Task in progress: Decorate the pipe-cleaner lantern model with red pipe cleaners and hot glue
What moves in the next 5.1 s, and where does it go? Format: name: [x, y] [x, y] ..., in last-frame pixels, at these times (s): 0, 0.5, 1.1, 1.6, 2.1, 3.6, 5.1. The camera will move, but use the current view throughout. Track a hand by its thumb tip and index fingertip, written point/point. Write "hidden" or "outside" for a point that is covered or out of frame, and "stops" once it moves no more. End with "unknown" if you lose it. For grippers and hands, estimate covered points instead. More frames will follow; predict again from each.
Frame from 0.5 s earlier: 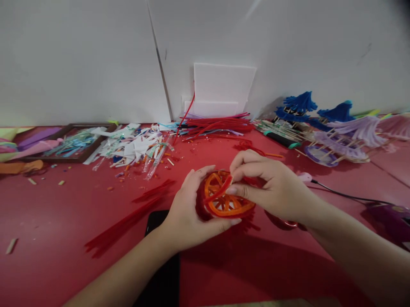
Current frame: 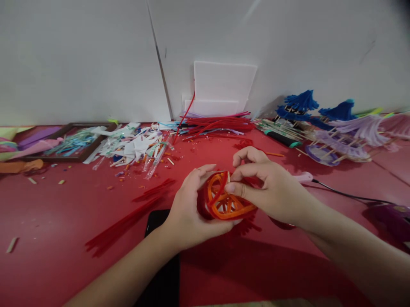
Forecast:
orange and red pipe-cleaner lantern: [228, 199] [229, 196] [217, 186] [218, 190] [227, 197] [232, 199] [232, 197]
pink hot glue gun: [301, 177] [301, 177] [280, 171] [291, 179] [310, 193] [309, 194] hidden
left hand: [237, 221]/[216, 169] [237, 224]/[215, 167] [234, 210]/[200, 160] [224, 205]/[200, 168] [230, 226]/[210, 170] [231, 225]/[231, 188] [231, 224]/[229, 186]
right hand: [226, 184]/[233, 191] [258, 170]/[249, 162] [298, 176]/[282, 165] unknown

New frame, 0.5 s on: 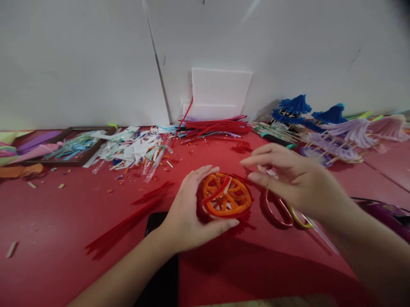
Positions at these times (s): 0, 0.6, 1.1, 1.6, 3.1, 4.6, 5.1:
orange and red pipe-cleaner lantern: [226, 198] [215, 188] [216, 192] [224, 199] [228, 200] stops
pink hot glue gun: [269, 173] [276, 173] [286, 181] [302, 194] [302, 195] hidden hidden
left hand: [234, 225]/[212, 170] [231, 212]/[199, 164] [221, 207]/[198, 171] [227, 227]/[208, 173] [228, 226]/[227, 190] stops
right hand: [253, 173]/[244, 166] [293, 178]/[278, 167] unknown

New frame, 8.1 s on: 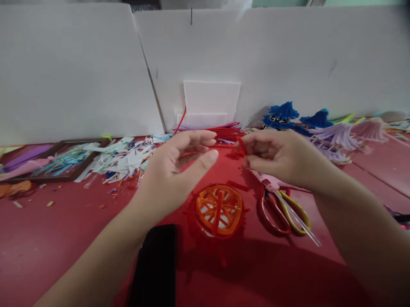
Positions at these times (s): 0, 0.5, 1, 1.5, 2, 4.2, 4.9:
short red pipe cleaner piece: [243, 148] [234, 163] [232, 180] [237, 184] hidden hidden [239, 133]
left hand: [218, 153]/[216, 140] [231, 168]/[233, 166] [232, 185]/[216, 176] [234, 190]/[222, 176] [275, 102]/[280, 101] unknown
right hand: [245, 162]/[237, 153] [240, 163]/[232, 164] [240, 186]/[231, 184] [243, 191]/[241, 201] [170, 117]/[191, 139] unknown

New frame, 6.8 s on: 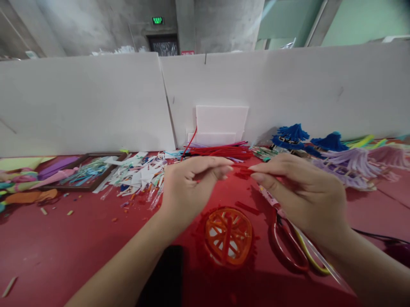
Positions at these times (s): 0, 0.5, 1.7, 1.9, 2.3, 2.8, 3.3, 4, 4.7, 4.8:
orange and red pipe-cleaner lantern: [228, 238] [228, 238] [228, 238] [228, 238] [228, 238] [228, 238] [226, 228] stops
short red pipe cleaner piece: [242, 170] [237, 167] [249, 191] [243, 192] [238, 184] [254, 198] [245, 217] [240, 227] [236, 225] [236, 225]
left hand: [227, 168]/[234, 168] [225, 165]/[222, 161] [239, 176]/[237, 185] [230, 169]/[227, 177] [225, 166]/[221, 173] [252, 289]/[208, 195] [226, 279]/[205, 203] [218, 256]/[205, 207] stops
right hand: [255, 176]/[249, 175] [251, 175]/[243, 173] [258, 199]/[259, 201] [260, 203]/[258, 207] [267, 189]/[251, 196] [277, 210]/[266, 208] [268, 232]/[258, 233] [263, 246]/[256, 245] [256, 243]/[248, 239] [254, 242]/[247, 238]

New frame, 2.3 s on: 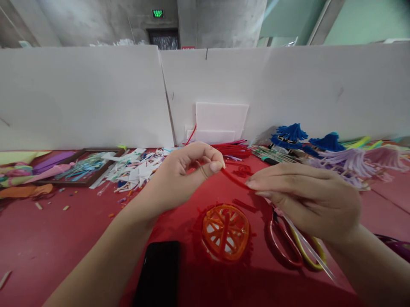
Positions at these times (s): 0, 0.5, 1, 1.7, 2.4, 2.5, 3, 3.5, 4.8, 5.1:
orange and red pipe-cleaner lantern: [225, 234] [225, 234] [223, 222] [224, 223] [222, 223] [222, 223] [221, 222] [221, 223] [222, 226] [222, 226]
short red pipe cleaner piece: [236, 180] [251, 194] [242, 212] [237, 222] [233, 220] stops
left hand: [223, 161]/[220, 169] [247, 282]/[206, 191] [221, 272]/[203, 199] [214, 250]/[203, 203] [216, 251]/[204, 203] [216, 251]/[204, 203] [215, 250]/[204, 203] [216, 252]/[204, 204] [218, 251]/[207, 208] [218, 252]/[207, 208]
right hand: [265, 185]/[249, 192] [274, 206]/[263, 204] [264, 228]/[254, 228] [259, 241]/[252, 240] [252, 238]/[245, 234] [250, 237]/[243, 233] [250, 237]/[242, 234] [254, 239]/[244, 240] [233, 208]/[232, 215] [234, 208]/[234, 219]

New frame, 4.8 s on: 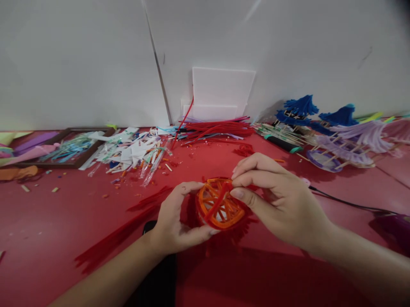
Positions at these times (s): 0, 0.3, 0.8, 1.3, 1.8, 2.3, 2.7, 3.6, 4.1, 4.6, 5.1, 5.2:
orange and red pipe-cleaner lantern: [222, 206] [222, 206] [223, 206] [223, 206] [223, 206] [223, 207] [223, 207] [232, 208] [232, 210] [224, 199] stops
pink hot glue gun: [304, 182] [304, 182] [304, 182] hidden hidden hidden hidden hidden hidden [281, 181] [281, 178] [299, 173]
short red pipe cleaner piece: [234, 195] [233, 196] [238, 200] [237, 201] [236, 201] [236, 202] [236, 203] [241, 209] [223, 196] stops
left hand: [217, 230]/[204, 187] [217, 231]/[205, 187] [212, 227]/[202, 187] [213, 227]/[204, 186] [213, 228]/[203, 187] [213, 229]/[202, 187] [212, 229]/[203, 187] [213, 222]/[216, 182] [212, 234]/[214, 181] [214, 218]/[205, 169] [223, 168]/[216, 146] [245, 172]/[241, 163]
right hand: [235, 186]/[234, 194] [236, 186]/[235, 198] [248, 198]/[246, 189] [253, 214]/[245, 211] [256, 213]/[246, 216] [255, 209]/[248, 219] [253, 211]/[247, 217] [239, 187]/[227, 182] [265, 154]/[261, 172] [298, 181]/[290, 168] [290, 185]/[283, 175] [298, 181]/[294, 168]

